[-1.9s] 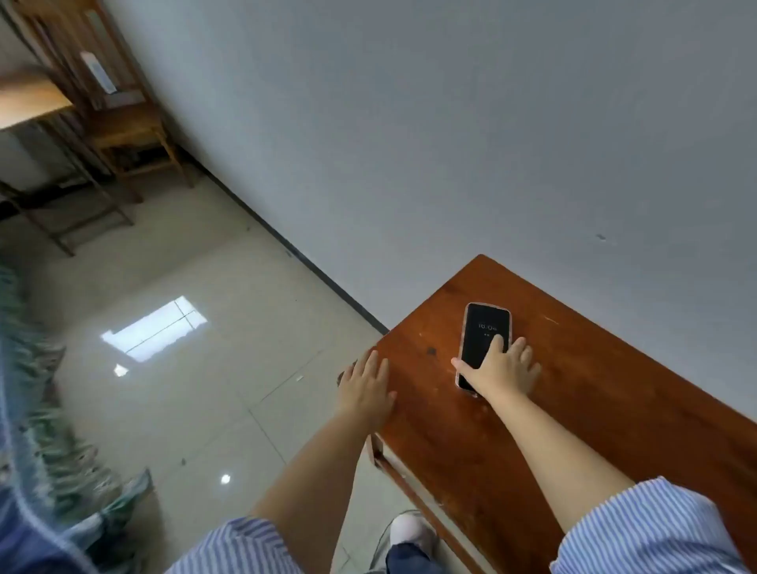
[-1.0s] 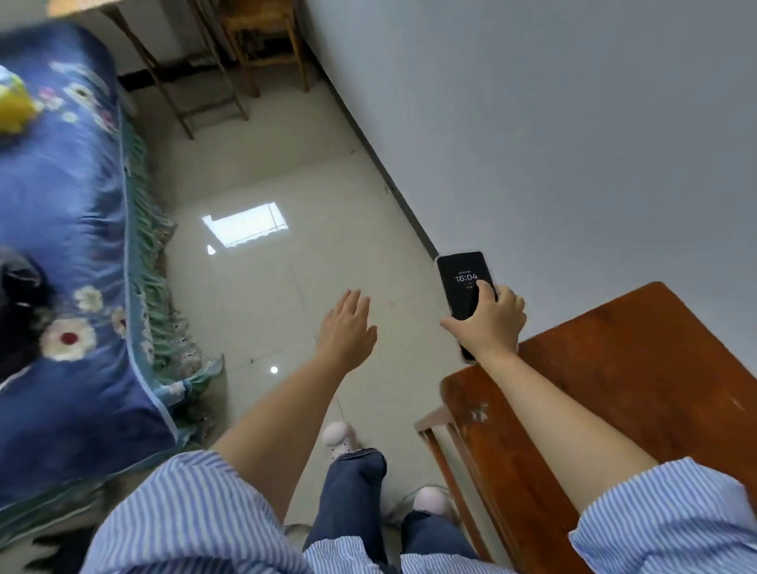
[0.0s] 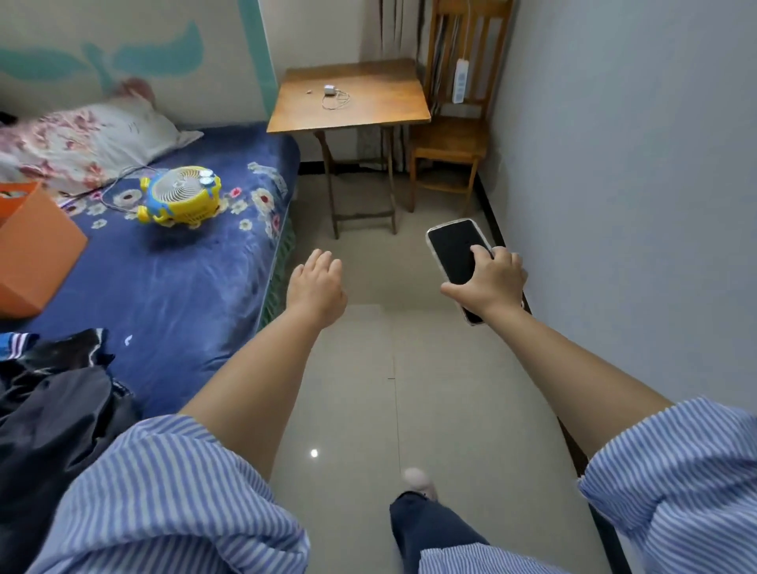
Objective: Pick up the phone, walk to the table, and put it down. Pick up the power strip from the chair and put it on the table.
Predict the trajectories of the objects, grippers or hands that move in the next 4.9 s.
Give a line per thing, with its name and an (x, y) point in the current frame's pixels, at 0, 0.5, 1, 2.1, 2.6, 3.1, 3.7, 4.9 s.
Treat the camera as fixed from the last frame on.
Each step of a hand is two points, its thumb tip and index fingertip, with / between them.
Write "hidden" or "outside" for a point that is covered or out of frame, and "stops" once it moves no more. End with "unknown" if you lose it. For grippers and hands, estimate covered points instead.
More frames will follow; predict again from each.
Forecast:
black smartphone in clear case: (466, 267) (413, 139) (391, 72) (319, 82) (296, 109) (305, 103) stops
left hand: (337, 284)/(334, 260) (318, 153)/(312, 143) (327, 97)/(323, 93) (287, 100)/(282, 100) (289, 128)/(276, 125) (302, 95)/(298, 94) (381, 42)/(382, 38) (467, 24)/(463, 29)
right hand: (444, 283)/(474, 250) (398, 148)/(417, 135) (381, 78)/(394, 64) (314, 88)/(319, 82) (293, 114)/(295, 106) (316, 90)/(316, 87) (417, 36)/(420, 32) (488, 6)/outside

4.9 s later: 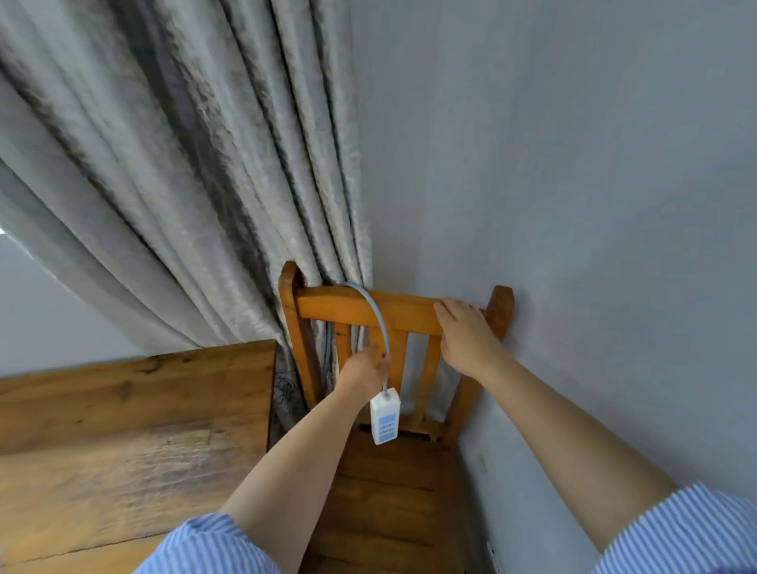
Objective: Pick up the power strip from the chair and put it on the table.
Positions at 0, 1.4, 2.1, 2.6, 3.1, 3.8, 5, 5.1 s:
white power strip with blue sockets: (386, 417) (236, 373) outside outside outside outside (117, 462) (113, 459)
left hand: (384, 356)/(376, 351) (251, 281)/(256, 286) (94, 517)/(86, 573) outside outside (46, 524)/(6, 557) (182, 434)/(189, 422) (166, 449)/(173, 429)
right hand: (442, 330)/(434, 295) (396, 340)/(398, 283) (335, 466)/(319, 427) outside/(177, 546) (63, 526)/(85, 525) (168, 472)/(190, 449) (264, 433)/(263, 418) (257, 435)/(258, 416)

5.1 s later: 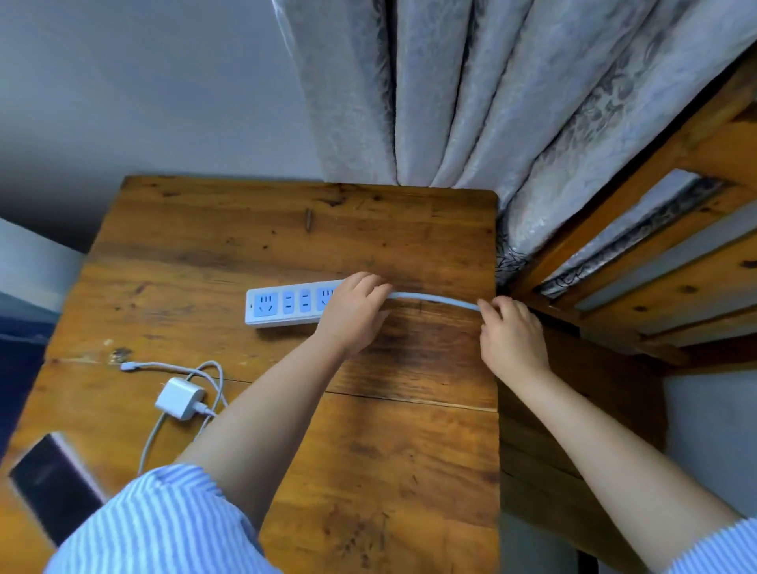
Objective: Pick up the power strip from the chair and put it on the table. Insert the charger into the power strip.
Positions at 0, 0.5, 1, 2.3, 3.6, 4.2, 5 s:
white charger plug: (180, 398) (180, 398) (178, 413) (348, 387) (297, 297) (294, 299) (278, 306)
white charging cable: (195, 408) (195, 408) (205, 464) (266, 446) (246, 422) (248, 423) (241, 448)
left hand: (380, 313)/(384, 289) (183, 407)/(197, 380) (178, 425)/(189, 382) (247, 361)/(234, 328) (242, 362)/(233, 328) (241, 361)/(233, 328) (169, 401)/(181, 378)
right hand: (489, 324)/(483, 298) (322, 394)/(315, 366) (298, 415)/(295, 383) (333, 407)/(358, 360) (300, 308)/(297, 290) (301, 313)/(294, 287) (232, 386)/(239, 375)

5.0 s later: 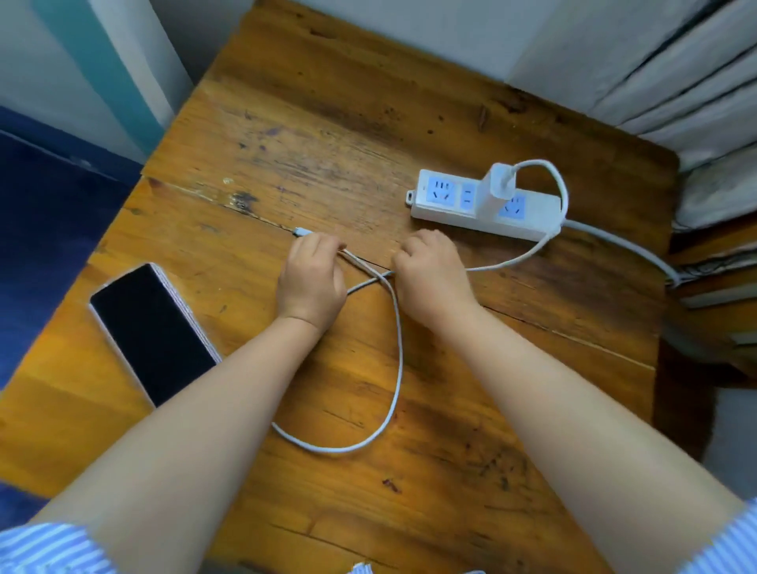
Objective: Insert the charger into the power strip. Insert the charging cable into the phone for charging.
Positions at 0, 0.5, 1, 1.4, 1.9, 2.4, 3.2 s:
black smartphone in clear case: (155, 338) (155, 338) (171, 343) (240, 304) (275, 323) (287, 333) (202, 287)
white charging cable: (390, 337) (339, 348) (332, 388) (319, 396) (343, 398) (355, 400) (335, 361)
left hand: (325, 263)/(336, 243) (168, 360)/(221, 300) (158, 369)/(228, 312) (233, 353)/(243, 252) (269, 362)/(286, 267) (284, 370)/(303, 275) (207, 322)/(239, 235)
right hand: (402, 267)/(399, 260) (310, 264)/(308, 259) (313, 313)/(315, 314) (331, 309)/(329, 307) (346, 323)/(349, 332) (352, 336)/(359, 346) (351, 315)/(346, 308)

